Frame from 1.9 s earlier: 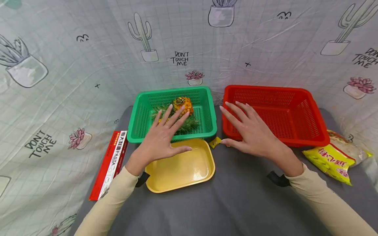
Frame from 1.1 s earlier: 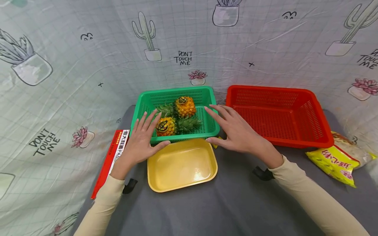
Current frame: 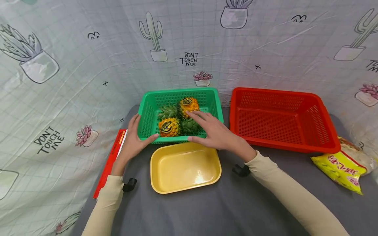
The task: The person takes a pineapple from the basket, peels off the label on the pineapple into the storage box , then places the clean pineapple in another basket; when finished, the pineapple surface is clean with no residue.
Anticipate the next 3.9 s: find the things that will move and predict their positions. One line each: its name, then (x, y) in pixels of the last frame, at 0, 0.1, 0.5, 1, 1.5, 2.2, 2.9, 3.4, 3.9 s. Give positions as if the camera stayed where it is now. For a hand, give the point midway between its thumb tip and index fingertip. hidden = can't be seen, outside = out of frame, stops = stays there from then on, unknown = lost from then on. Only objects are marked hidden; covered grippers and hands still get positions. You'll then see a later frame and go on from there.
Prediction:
small pineapple: (174, 127) (174, 127) (174, 127) (174, 127) (169, 127) (170, 125) (170, 121) (172, 116) (183, 118)
round black and gold label: (167, 126) (167, 126) (167, 126) (167, 126) (167, 126) (167, 127) (168, 122) (169, 116) (179, 119)
right hand: (186, 125) (185, 124) (175, 121) (166, 123) (166, 127) (166, 128) (166, 124) (167, 118) (176, 120)

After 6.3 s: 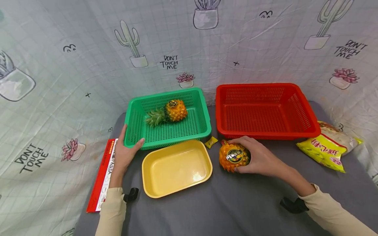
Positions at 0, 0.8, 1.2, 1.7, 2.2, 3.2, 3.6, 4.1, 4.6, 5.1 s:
left hand: (133, 132) (132, 132) (132, 132) (132, 132) (128, 130) (191, 136) (211, 142) (230, 150) (234, 155) (234, 156)

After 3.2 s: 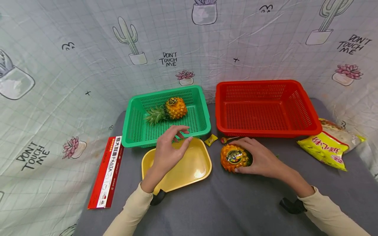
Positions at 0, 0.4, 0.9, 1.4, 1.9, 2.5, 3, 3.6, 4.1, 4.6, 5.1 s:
round black and gold label: (234, 157) (234, 157) (234, 157) (235, 157) (235, 157) (235, 158) (233, 158) (222, 154) (201, 153) (195, 155) (193, 162)
left hand: (190, 134) (210, 140) (229, 148) (233, 153) (233, 154) (232, 154) (229, 155) (218, 152) (197, 151) (191, 153) (189, 160)

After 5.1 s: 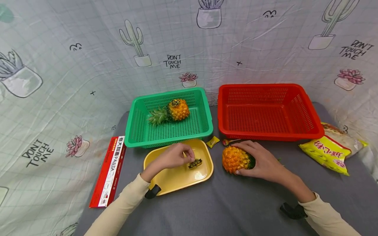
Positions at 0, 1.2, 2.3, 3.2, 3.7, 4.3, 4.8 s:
small pineapple: (239, 160) (239, 160) (237, 162) (237, 162) (242, 157) (249, 138) (250, 121)
left hand: (191, 161) (191, 158) (131, 126) (131, 131) stops
right hand: (233, 159) (232, 159) (228, 163) (228, 162) (233, 158) (240, 139) (242, 122)

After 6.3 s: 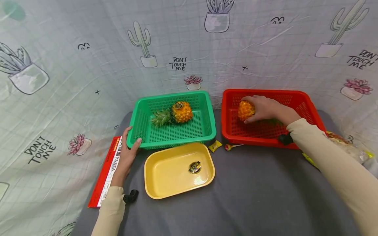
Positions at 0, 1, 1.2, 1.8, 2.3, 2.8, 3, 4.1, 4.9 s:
right hand: (243, 112) (243, 114) (243, 113) (243, 113) (233, 108) (221, 106) (217, 106) (185, 105) (177, 107)

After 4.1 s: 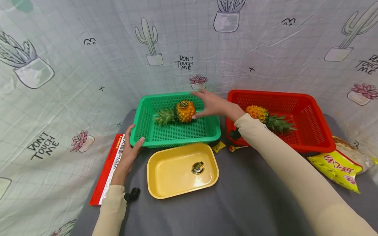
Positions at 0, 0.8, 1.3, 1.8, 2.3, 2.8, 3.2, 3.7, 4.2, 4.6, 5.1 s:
small pineapple: (180, 113) (180, 113) (180, 113) (180, 114) (180, 114) (181, 113) (182, 110) (188, 108) (197, 106) (208, 116) (231, 135)
right hand: (190, 105) (182, 106) (179, 109) (180, 112) (180, 114) (181, 113) (184, 110) (191, 107) (199, 106) (212, 116) (232, 136)

